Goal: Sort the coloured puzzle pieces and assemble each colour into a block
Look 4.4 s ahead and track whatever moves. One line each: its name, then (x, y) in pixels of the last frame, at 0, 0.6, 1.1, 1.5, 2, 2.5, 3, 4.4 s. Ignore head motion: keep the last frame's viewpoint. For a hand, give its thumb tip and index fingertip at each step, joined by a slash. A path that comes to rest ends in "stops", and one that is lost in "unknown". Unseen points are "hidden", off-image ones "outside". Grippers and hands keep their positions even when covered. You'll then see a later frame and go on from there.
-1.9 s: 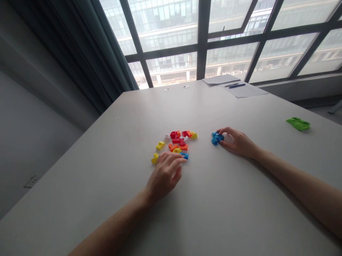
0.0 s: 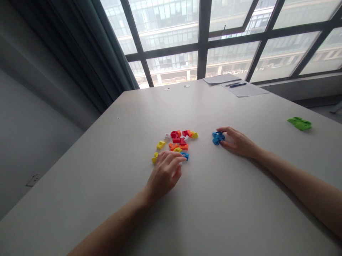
blue puzzle piece: (185, 155) (183, 156) (191, 162) (193, 163) (198, 172) (201, 174) (225, 129) (221, 129)
left hand: (178, 165)/(187, 161) (177, 163)/(182, 153) (183, 168)/(191, 157) (180, 166)/(189, 159) (178, 165)/(186, 158) stops
right hand: (221, 141)/(217, 132) (222, 139)/(218, 130) (208, 165)/(199, 164) (205, 173)/(198, 169) (205, 175)/(195, 169) (205, 180)/(197, 172) (225, 135)/(222, 125) (223, 128)/(222, 125)

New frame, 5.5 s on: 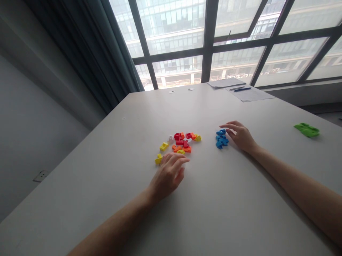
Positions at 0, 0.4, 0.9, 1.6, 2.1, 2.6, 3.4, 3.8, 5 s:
right hand: (226, 130)/(220, 128) (222, 131)/(221, 132) (226, 130)/(223, 125) (224, 130)/(222, 130) (225, 130)/(221, 133) (222, 132)/(218, 133) (225, 145)/(218, 129) (225, 143)/(219, 130) (232, 162)/(226, 164)

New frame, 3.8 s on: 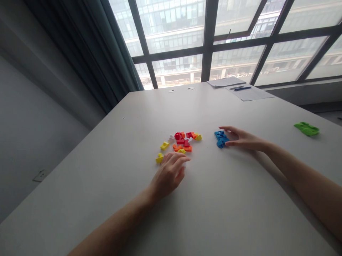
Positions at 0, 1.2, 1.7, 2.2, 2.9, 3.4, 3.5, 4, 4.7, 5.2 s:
cluster of blue puzzle pieces: (222, 140) (222, 140) (222, 140) (222, 140) (221, 139) (237, 138) (248, 137) (288, 132) (291, 132) (293, 132)
left hand: (182, 166)/(190, 161) (181, 167)/(192, 164) (187, 177)/(197, 180) (187, 177)/(196, 180) (187, 177)/(196, 180) (186, 176)/(196, 179) (186, 176)/(196, 179) (187, 174)/(198, 177) (187, 174)/(198, 176) (181, 166)/(191, 163)
right hand: (225, 142)/(219, 129) (232, 161)/(226, 163) (231, 161)/(225, 162) (231, 150)/(226, 141) (222, 144)/(213, 129) (238, 143)/(229, 128) (251, 142)/(241, 128) (290, 137)/(279, 124) (290, 127)/(281, 125) (233, 140)/(224, 133)

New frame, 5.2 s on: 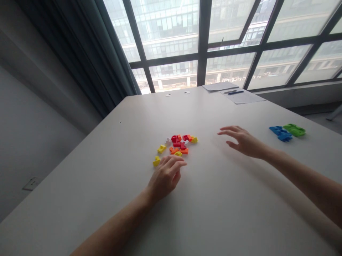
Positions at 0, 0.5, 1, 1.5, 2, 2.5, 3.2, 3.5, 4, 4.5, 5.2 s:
white puzzle piece: hidden (177, 163) (177, 164) (188, 170) (191, 170) (191, 172) (201, 156) (215, 140) stops
left hand: (177, 168)/(187, 165) (174, 167)/(178, 161) (177, 166)/(178, 162) (188, 174)/(188, 171) (190, 174)/(188, 170) (190, 175)/(187, 173) (185, 171)/(185, 172) (184, 171)/(186, 171) (184, 171)/(187, 170) (183, 171)/(187, 171) (181, 170)/(186, 168)
right hand: (227, 142)/(218, 136) (213, 150)/(205, 147) (212, 151)/(204, 149) (195, 173)/(193, 171) (196, 172)/(195, 171) (197, 174)/(196, 172) (207, 157)/(205, 156) (218, 140)/(218, 139) (218, 141)/(217, 140) (218, 141)/(216, 140) (219, 141)/(216, 137)

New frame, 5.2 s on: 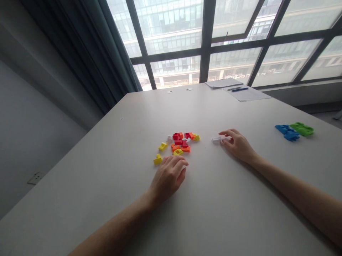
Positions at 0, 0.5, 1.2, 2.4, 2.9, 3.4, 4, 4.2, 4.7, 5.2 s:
yellow puzzle piece with a hole: (178, 152) (178, 153) (180, 161) (195, 170) (194, 172) (194, 171) (195, 173) (195, 172) (195, 171) (182, 159)
left hand: (183, 168)/(188, 167) (176, 162)/(180, 153) (178, 163)/(179, 162) (194, 177)/(191, 168) (196, 180)/(188, 172) (196, 181)/(189, 173) (194, 178)/(189, 175) (194, 176)/(189, 175) (198, 181)/(190, 171) (180, 163)/(179, 160)
right hand: (222, 139)/(219, 135) (221, 144)/(213, 141) (212, 160)/(204, 161) (199, 174)/(199, 171) (199, 173)/(198, 171) (199, 173)/(198, 172) (199, 173)/(194, 170) (199, 173)/(194, 169) (198, 172)/(197, 170) (201, 164)/(195, 161)

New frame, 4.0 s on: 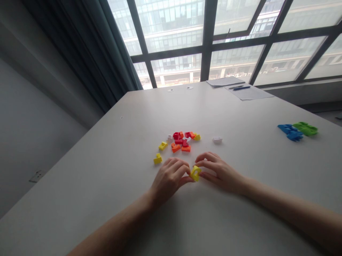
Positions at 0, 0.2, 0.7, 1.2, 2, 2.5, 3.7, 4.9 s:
yellow puzzle piece with a hole: (195, 174) (196, 172) (196, 172) (182, 159) (177, 156) stops
white puzzle piece: (188, 139) (188, 139) (188, 139) (188, 139) (189, 142) (211, 156) (211, 154) (208, 159)
white puzzle piece: (170, 138) (170, 138) (170, 138) (170, 138) (170, 138) (170, 138) (170, 138) (167, 131)
left hand: (195, 179)/(189, 175) (194, 176)/(189, 175) (198, 181)/(191, 171) (180, 163)/(179, 160) (174, 161)/(179, 156) (192, 172)/(195, 157) (206, 158)/(205, 156) (170, 134)/(169, 127)
right hand: (200, 173)/(195, 170) (199, 173)/(195, 169) (199, 172)/(197, 171) (202, 164)/(196, 161) (196, 148)/(191, 144) (214, 161)/(214, 157) (215, 159)/(212, 152) (214, 156)/(210, 150)

